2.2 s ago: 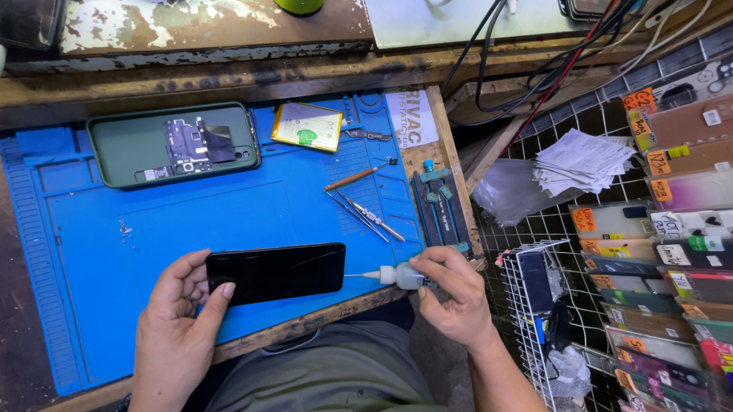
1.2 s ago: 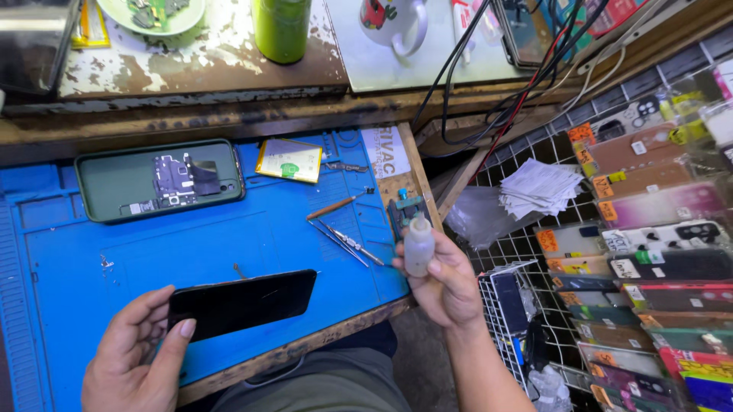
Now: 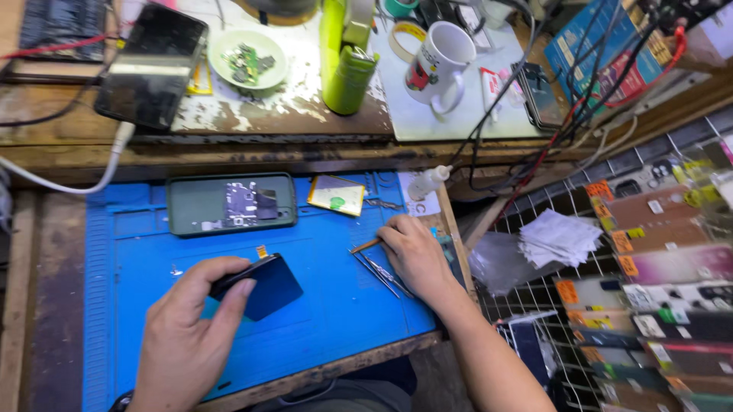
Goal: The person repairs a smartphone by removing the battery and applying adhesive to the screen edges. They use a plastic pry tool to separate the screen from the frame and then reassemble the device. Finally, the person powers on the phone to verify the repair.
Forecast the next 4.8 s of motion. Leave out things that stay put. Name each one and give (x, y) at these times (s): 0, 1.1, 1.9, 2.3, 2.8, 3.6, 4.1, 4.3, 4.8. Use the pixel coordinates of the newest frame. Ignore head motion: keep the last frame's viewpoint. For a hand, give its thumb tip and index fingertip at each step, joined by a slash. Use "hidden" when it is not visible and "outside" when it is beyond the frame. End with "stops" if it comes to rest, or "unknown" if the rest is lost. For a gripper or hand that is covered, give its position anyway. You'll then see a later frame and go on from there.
black smartphone with cracked screen: (261, 286) (271, 272) (272, 289) (275, 291) (281, 294) (272, 282) (261, 289) stops
brown-handled pry tool: (370, 244) (312, 207) (320, 213) (331, 210) (349, 222) (343, 240) (328, 252) (318, 254) (313, 255)
left hand: (248, 285)/(241, 262) (267, 230)/(265, 218) (268, 235)/(269, 228) (271, 239)/(274, 232) (279, 245)/(283, 237) (266, 250)/(265, 231) (244, 227)/(253, 233) stops
right hand: (384, 245)/(379, 232) (296, 221)/(292, 204) (301, 226)/(302, 215) (310, 227)/(314, 213) (323, 235)/(328, 221) (312, 246)/(316, 233) (302, 249)/(311, 241) (290, 251)/(299, 243) (289, 251)/(294, 242)

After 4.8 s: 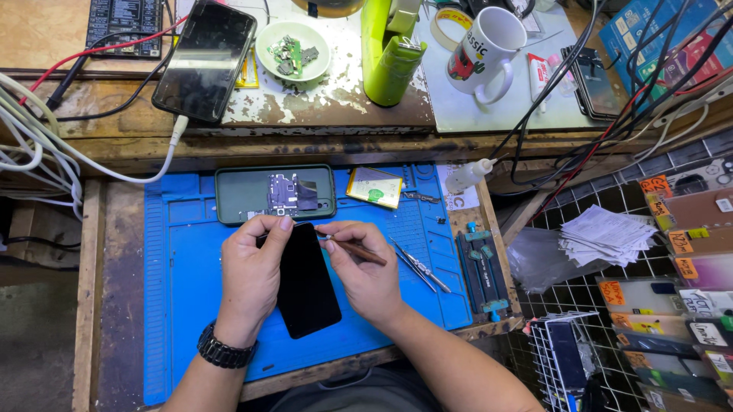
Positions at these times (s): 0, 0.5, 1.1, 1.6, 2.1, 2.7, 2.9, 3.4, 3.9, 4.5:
brown-handled pry tool: (354, 250) (351, 256) (352, 262) (355, 268) (357, 268) (361, 273) (360, 275) (367, 293) (369, 303) (373, 314)
left hand: (288, 219)/(295, 227) (287, 219)/(293, 229) (288, 218)/(294, 228) (288, 218)/(291, 220) (276, 218)/(276, 222) (279, 216)/(278, 219) (280, 217)/(279, 221) (275, 214)/(274, 220) (280, 213)/(283, 219) (282, 214)/(285, 223)
right hand: (330, 245)/(336, 237) (329, 248)/(335, 242) (331, 255)/(339, 250) (335, 260)/(340, 251) (336, 260)/(340, 258) (342, 264)/(346, 263) (341, 266)/(346, 265) (350, 289)/(351, 285) (351, 301)/(353, 300) (353, 312)/(357, 311)

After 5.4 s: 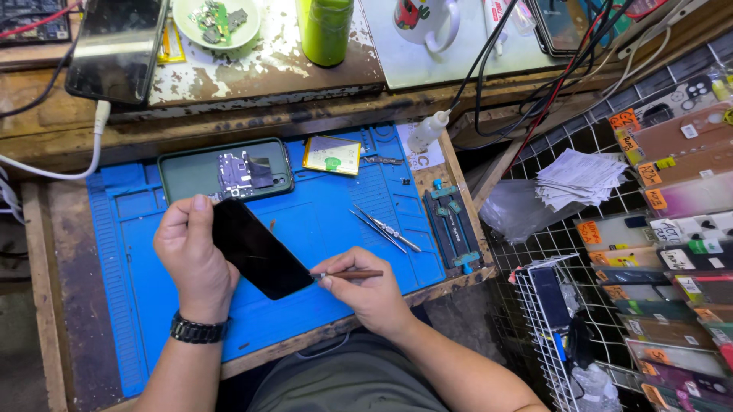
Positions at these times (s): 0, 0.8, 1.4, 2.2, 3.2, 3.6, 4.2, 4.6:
black smartphone with cracked screen: (258, 248) (263, 226) (255, 231) (254, 224) stops
brown-handled pry tool: (352, 275) (358, 266) (348, 273) (355, 279) (318, 302) (318, 300) (336, 289) (345, 273)
left hand: (201, 200)/(209, 207) (283, 235)/(197, 184) (286, 252)/(189, 202) (280, 231)/(188, 200) (280, 225)/(183, 199) stops
right hand: (326, 281)/(332, 277) (333, 269)/(333, 265) (324, 277)/(324, 274) (332, 270)/(341, 263) (305, 271)/(318, 281) (305, 276)/(313, 276) (312, 271)/(320, 271) (324, 260)/(333, 254)

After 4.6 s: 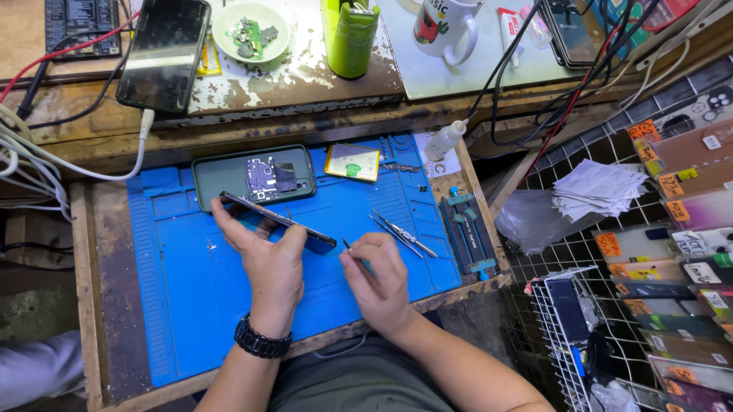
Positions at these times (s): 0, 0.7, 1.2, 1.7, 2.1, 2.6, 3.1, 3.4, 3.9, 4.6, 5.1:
black smartphone with cracked screen: (277, 221) (275, 222) (276, 219) (279, 217) (281, 218) (280, 217) (289, 216) (291, 218) (294, 222) (295, 228) (295, 230)
brown-handled pry tool: (365, 272) (361, 292) (338, 285) (343, 285) (345, 290) (347, 289) (355, 285) (366, 282) (381, 263) (382, 269) (369, 277)
left hand: (299, 226)/(216, 197) (297, 227)/(215, 199) (297, 223)/(214, 198) (298, 219)/(213, 195) (296, 220)/(225, 197) (295, 216)/(223, 196) (301, 214)/(234, 198) (301, 214)/(234, 196) (302, 229)/(239, 196) (320, 250)/(244, 196) (326, 254)/(245, 196)
right hand: (345, 259)/(354, 254) (344, 274)/(351, 264) (329, 278)/(331, 272) (332, 274)/(332, 265) (332, 275)/(333, 267) (333, 269)/(338, 262) (340, 258)/(346, 257) (345, 260)/(354, 254) (355, 262)/(356, 254) (356, 274)/(352, 269) (346, 274)/(344, 269)

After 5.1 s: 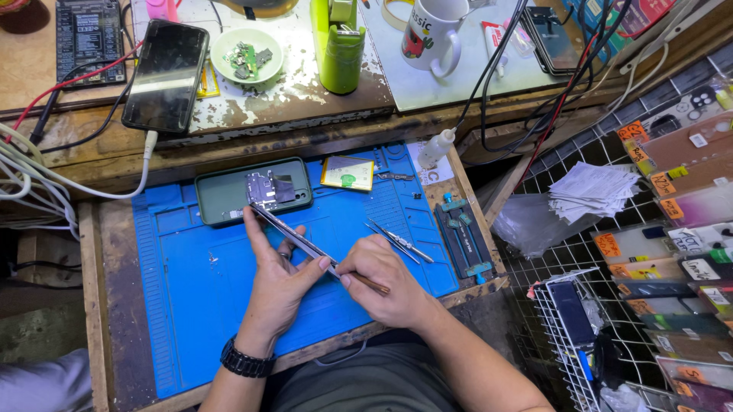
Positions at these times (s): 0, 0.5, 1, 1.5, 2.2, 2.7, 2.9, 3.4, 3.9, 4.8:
black smartphone with cracked screen: (294, 239) (296, 241) (293, 237) (292, 238) (306, 245) (310, 245) (312, 247) (314, 248) (314, 251) (314, 258)
brown-handled pry tool: (366, 282) (359, 282) (347, 287) (340, 285) (346, 270) (349, 273) (348, 278) (352, 275) (357, 263) (360, 262)
left hand: (325, 261)/(245, 208) (322, 270)/(252, 206) (322, 278)/(255, 208) (320, 281)/(258, 208) (332, 282)/(269, 201) (336, 285)/(277, 200) (335, 285)/(281, 201) (334, 277)/(285, 197) (336, 265)/(300, 192) (339, 275)/(307, 201)
right hand: (344, 279)/(341, 274) (335, 281)/(333, 280) (323, 286)/(322, 284) (319, 286)/(319, 283) (324, 271)/(321, 263) (326, 269)/(321, 263) (335, 278)/(325, 267) (332, 272)/(324, 262) (331, 259)/(327, 252) (333, 254)/(329, 248)

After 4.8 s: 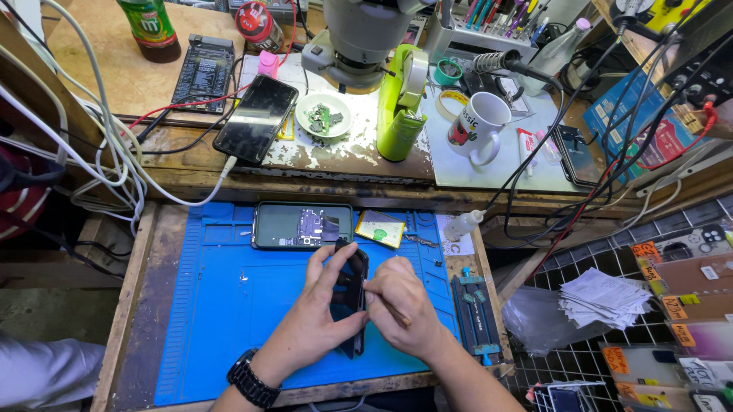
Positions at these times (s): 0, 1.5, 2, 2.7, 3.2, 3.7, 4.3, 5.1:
black smartphone with cracked screen: (348, 296) (327, 285) (345, 287) (350, 272) (340, 269) (339, 274) (332, 286) (322, 290)
brown-handled pry tool: (391, 308) (382, 276) (371, 248) (402, 230) (401, 234) (383, 254) (357, 272) (372, 277)
left hand: (366, 318)/(353, 244) (344, 296)/(327, 242) (353, 293)/(340, 236) (329, 282)/(298, 221) (326, 295)/(274, 238) (342, 315)/(304, 229) (348, 326)/(321, 244) (338, 323)/(305, 243)
right hand: (366, 295)/(366, 288) (364, 270)/(362, 262) (351, 265)/(353, 219) (393, 256)/(387, 205) (384, 267)/(386, 209) (363, 293)/(367, 223) (355, 328)/(340, 240) (355, 309)/(345, 258)

